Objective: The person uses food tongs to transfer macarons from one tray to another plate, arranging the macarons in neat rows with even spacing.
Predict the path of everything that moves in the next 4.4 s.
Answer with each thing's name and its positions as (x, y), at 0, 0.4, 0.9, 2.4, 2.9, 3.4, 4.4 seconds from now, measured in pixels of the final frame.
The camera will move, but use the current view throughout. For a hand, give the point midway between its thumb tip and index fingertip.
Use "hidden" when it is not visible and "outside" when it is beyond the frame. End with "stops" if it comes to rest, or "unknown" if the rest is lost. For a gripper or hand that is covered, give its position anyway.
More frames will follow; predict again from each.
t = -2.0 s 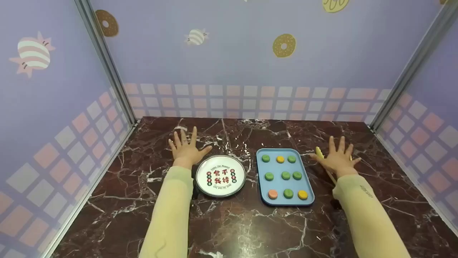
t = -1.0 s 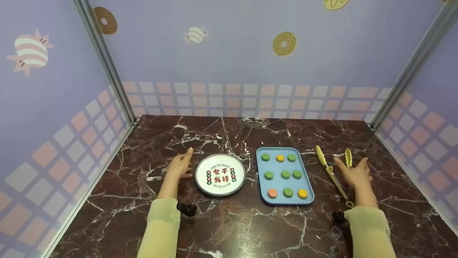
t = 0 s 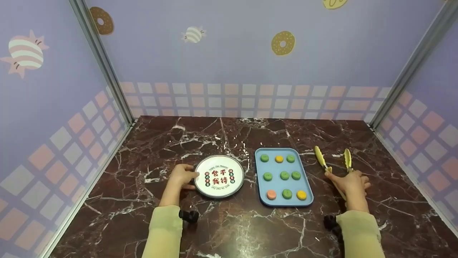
yellow-tipped food tongs: (339, 171) (339, 171) (339, 171) (339, 166) (332, 161) (322, 161) (296, 166)
right hand: (339, 171) (337, 171) (337, 172) (334, 166) (328, 161) (318, 161) (294, 164)

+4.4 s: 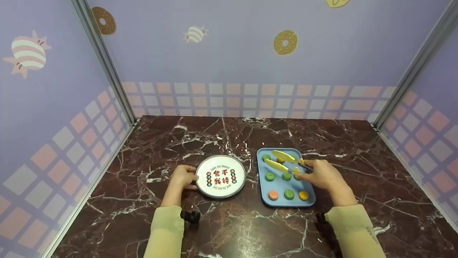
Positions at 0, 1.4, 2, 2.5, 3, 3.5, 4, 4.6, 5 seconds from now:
yellow-tipped food tongs: (298, 166) (293, 162) (287, 161) (271, 161) (255, 163) (243, 165) (238, 166) stops
green macaron: (266, 158) (267, 158) (258, 155) (241, 157) (225, 160) (215, 165) (210, 166) stops
right hand: (296, 165) (292, 162) (285, 160) (269, 161) (253, 164) (241, 164) (238, 169) stops

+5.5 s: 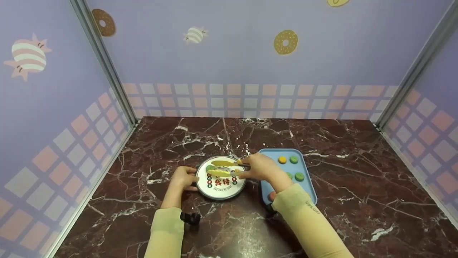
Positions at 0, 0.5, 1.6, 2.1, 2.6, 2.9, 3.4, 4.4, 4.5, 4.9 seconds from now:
yellow-tipped food tongs: (238, 168) (242, 168) (281, 166) (297, 163) (306, 164) stops
right hand: (240, 171) (240, 168) (279, 170) (294, 162) (302, 163) stops

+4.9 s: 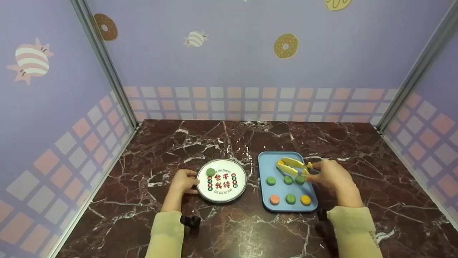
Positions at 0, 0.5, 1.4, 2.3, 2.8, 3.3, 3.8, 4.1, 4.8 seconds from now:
yellow-tipped food tongs: (308, 168) (306, 169) (306, 169) (300, 168) (290, 169) (274, 168) (259, 169) (252, 169) (249, 169)
yellow macaron: (281, 163) (278, 164) (278, 164) (270, 162) (259, 164) (244, 165) (229, 167) (223, 169) (220, 170)
right hand: (304, 169) (302, 172) (303, 172) (296, 169) (288, 171) (272, 168) (257, 171) (250, 169) (249, 174)

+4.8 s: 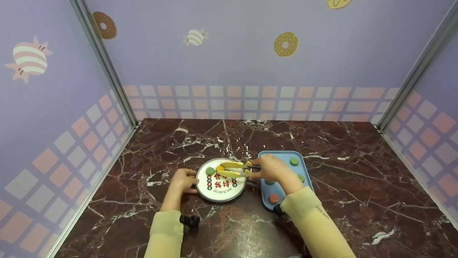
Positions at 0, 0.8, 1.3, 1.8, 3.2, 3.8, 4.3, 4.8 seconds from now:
yellow-tipped food tongs: (248, 168) (248, 168) (249, 168) (257, 168) (318, 166) (323, 167) stops
right hand: (249, 173) (249, 173) (249, 173) (255, 169) (313, 165) (320, 168) (317, 169) (317, 171)

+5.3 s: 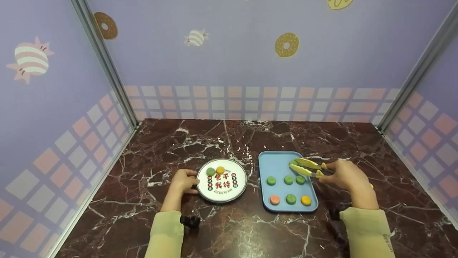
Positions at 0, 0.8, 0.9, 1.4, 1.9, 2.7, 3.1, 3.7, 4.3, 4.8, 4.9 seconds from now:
yellow-tipped food tongs: (321, 170) (318, 169) (316, 169) (310, 169) (303, 169) (282, 168) (269, 166) (259, 168) stops
green macaron: (293, 163) (288, 162) (285, 162) (278, 162) (270, 163) (250, 164) (238, 164) (230, 168) stops
right hand: (318, 171) (314, 169) (312, 169) (307, 169) (300, 169) (280, 167) (267, 166) (257, 167) stops

